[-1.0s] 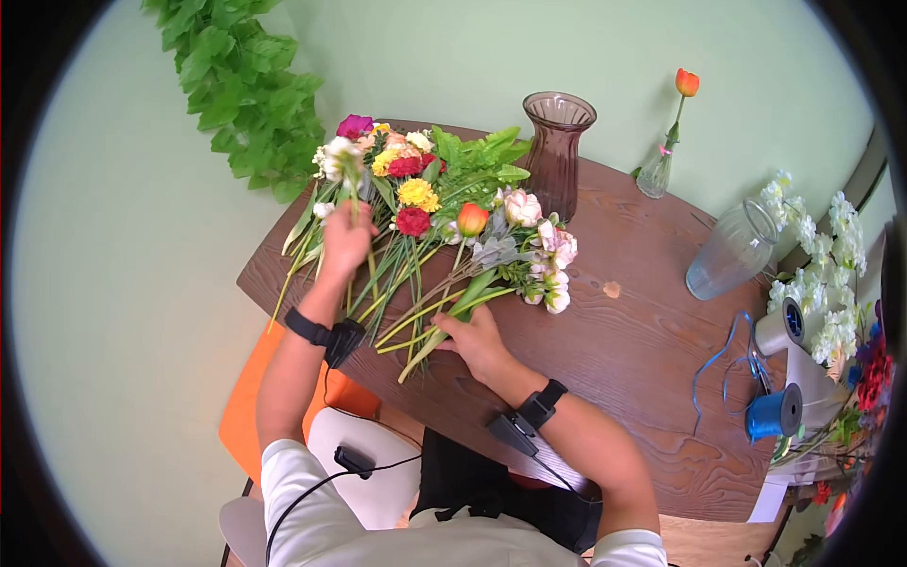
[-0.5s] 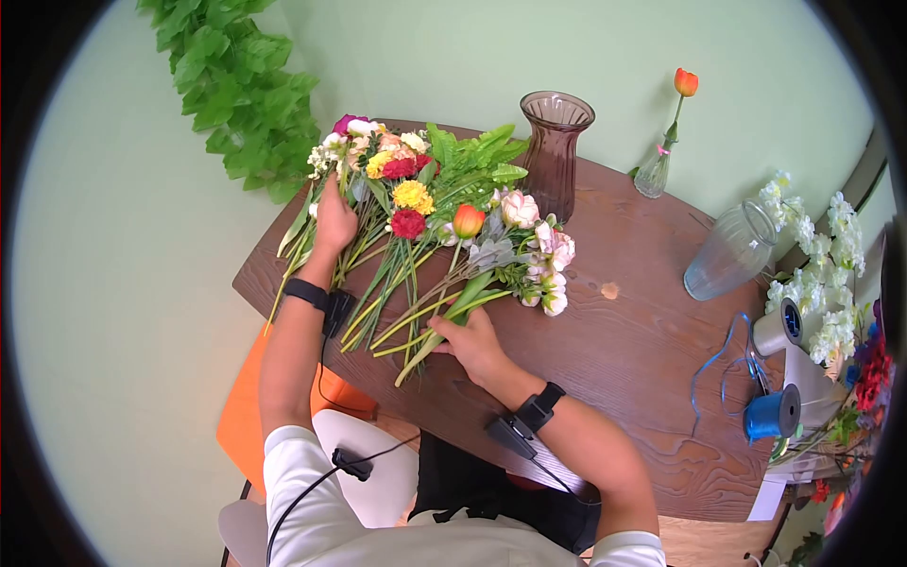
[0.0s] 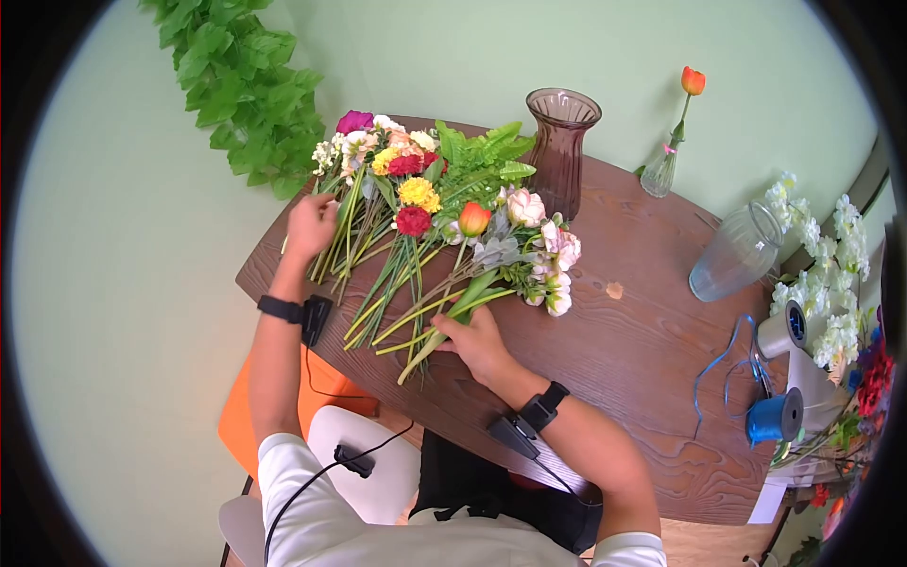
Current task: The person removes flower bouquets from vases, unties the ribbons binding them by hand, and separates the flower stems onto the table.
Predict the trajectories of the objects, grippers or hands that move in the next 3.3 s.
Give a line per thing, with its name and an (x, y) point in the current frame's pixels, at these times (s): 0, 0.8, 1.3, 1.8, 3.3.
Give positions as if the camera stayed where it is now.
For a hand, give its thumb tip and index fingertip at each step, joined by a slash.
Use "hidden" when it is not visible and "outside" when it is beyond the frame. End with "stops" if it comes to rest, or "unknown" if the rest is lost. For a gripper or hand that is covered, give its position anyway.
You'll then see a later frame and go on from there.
white bud flower stem: (313, 227) (305, 168) hidden hidden hidden
pink and white bouquet with orange tulip: (490, 269) (490, 270) (489, 269) (507, 259) (525, 279)
left hand: (331, 207)/(329, 198) (304, 185)/(303, 182) (400, 253)/(378, 247) (390, 259)/(396, 227) (486, 324)/(480, 301)
right hand: (436, 316)/(446, 302) (437, 319)/(449, 302) (436, 315)/(447, 302) (468, 306)/(480, 279) (514, 323)/(524, 328)

